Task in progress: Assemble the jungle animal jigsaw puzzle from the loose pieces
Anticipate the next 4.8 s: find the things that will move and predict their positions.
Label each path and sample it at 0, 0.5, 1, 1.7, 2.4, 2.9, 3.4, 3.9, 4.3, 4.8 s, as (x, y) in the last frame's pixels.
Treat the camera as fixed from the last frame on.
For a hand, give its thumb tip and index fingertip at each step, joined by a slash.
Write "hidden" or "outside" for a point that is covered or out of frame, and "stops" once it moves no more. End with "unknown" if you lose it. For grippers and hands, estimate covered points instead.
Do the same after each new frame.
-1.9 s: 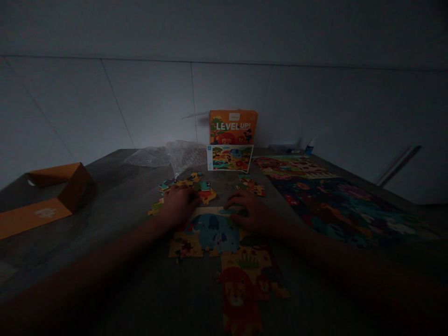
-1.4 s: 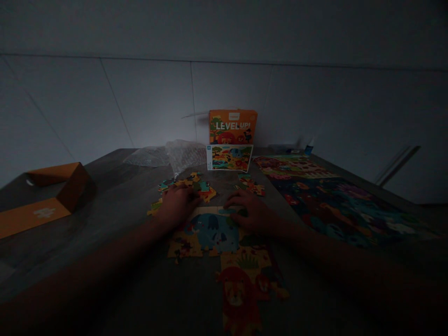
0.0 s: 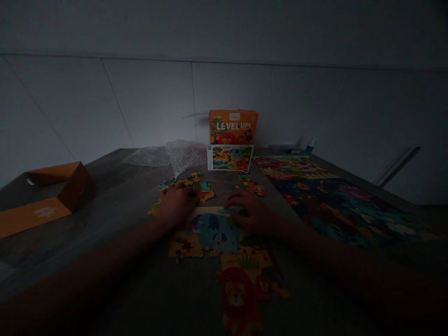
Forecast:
partly assembled jungle puzzle: (230, 252) (230, 252) (230, 252) (230, 252) (226, 240) (219, 224) stops
red lion body puzzle piece: (205, 195) (204, 196) (204, 195) (220, 194) (233, 200) (244, 222) (241, 254) stops
left hand: (196, 197)/(195, 197) (194, 197)/(194, 197) (195, 198)/(195, 199) (207, 198)/(208, 200) (208, 242)/(222, 198) (206, 227)/(224, 216) (214, 269)/(234, 253) (213, 276)/(230, 276) stops
right hand: (234, 216)/(225, 210) (234, 216)/(226, 210) (233, 216)/(226, 210) (232, 207)/(229, 197) (240, 202)/(231, 189) (246, 227)/(243, 216) (249, 265)/(245, 250) (248, 266)/(243, 249) (246, 266)/(247, 250) (248, 266)/(250, 250)

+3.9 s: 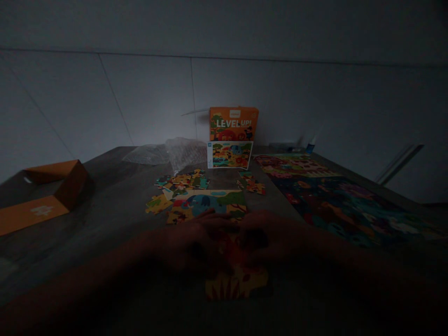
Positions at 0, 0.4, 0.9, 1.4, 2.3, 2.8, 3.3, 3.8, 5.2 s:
left hand: (212, 275)/(230, 275) (213, 277)/(232, 275) (213, 277)/(233, 275) (213, 278)/(232, 275) (212, 276)/(230, 274) (213, 274)/(238, 264) (214, 275)/(240, 257) (204, 209)/(204, 201) (206, 219)/(218, 214)
right hand: (248, 265)/(243, 248) (246, 266)/(247, 249) (248, 265)/(250, 249) (246, 265)/(250, 249) (245, 266)/(248, 249) (243, 263)/(239, 249) (241, 253)/(241, 246) (241, 242)/(239, 246) (248, 246)/(246, 250)

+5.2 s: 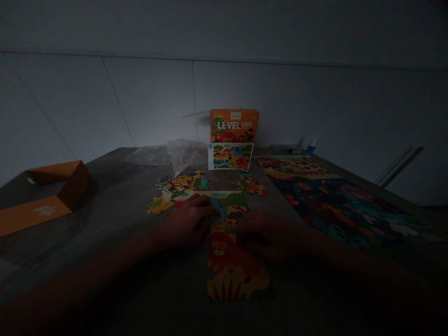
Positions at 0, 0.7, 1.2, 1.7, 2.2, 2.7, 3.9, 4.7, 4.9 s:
partly assembled jungle puzzle: (220, 224) (220, 224) (228, 229) (227, 229) (231, 233) stops
left hand: (207, 220)/(219, 215) (210, 239)/(208, 236) (216, 246)/(215, 244) (199, 208)/(188, 204) (206, 211)/(198, 206) (236, 269)/(245, 271) (241, 290)/(268, 278) (239, 301)/(267, 278) (240, 292)/(264, 275)
right hand: (249, 247)/(247, 251) (246, 240)/(243, 243) (242, 230)/(240, 235) (237, 233)/(233, 230) (240, 232)/(236, 230) outside/(198, 332) outside outside/(201, 331) outside/(198, 333)

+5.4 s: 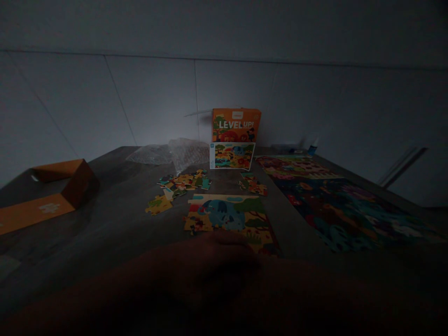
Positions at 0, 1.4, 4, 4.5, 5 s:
orange and dark blue puzzle piece: hidden hidden hidden (171, 184) (167, 174)
left hand: (240, 287)/(258, 274) (238, 286)/(229, 271) (186, 191)/(174, 183) (185, 191)/(175, 178) (172, 174)/(170, 170)

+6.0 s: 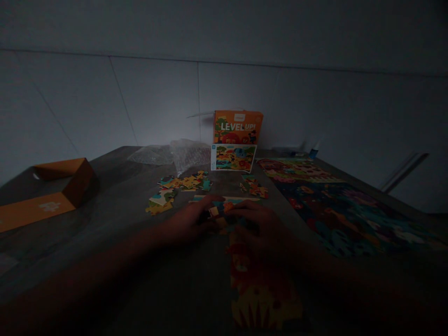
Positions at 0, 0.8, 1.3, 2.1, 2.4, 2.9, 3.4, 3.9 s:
orange and dark blue puzzle piece: (218, 214) (219, 215) (220, 211) (213, 199) (211, 196) (211, 196) (220, 207) (219, 206)
orange patterned puzzle piece: (260, 191) (253, 192) (253, 193) (248, 200) (250, 192) (248, 193) (246, 198) (242, 205)
left hand: (217, 225)/(225, 205) (203, 212)/(222, 199) (215, 226)/(225, 222) (213, 217)/(220, 205) (212, 215)/(216, 203) (212, 214)/(218, 207) (212, 212)/(216, 209) (204, 208)/(209, 203)
right hand: (238, 228)/(225, 216) (256, 196)/(254, 190) (259, 195)/(251, 181) (247, 204)/(240, 191) (258, 192)/(253, 182) (255, 194)/(248, 180) (255, 193)/(242, 183) (248, 200)/(243, 196)

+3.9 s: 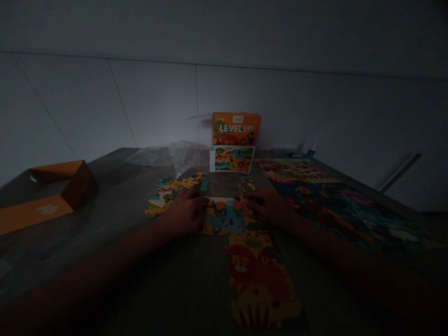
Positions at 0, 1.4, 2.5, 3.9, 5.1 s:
orange patterned puzzle piece: (241, 205) (234, 212) (238, 210) stops
left hand: (204, 209)/(208, 205) (210, 212)/(214, 209) (205, 218)/(216, 210) (174, 190)/(170, 181) (175, 190)/(174, 182)
right hand: (246, 201)/(241, 197) (242, 217)/(232, 212) (237, 258)/(237, 257) (239, 252)/(236, 256) (240, 254)/(237, 255)

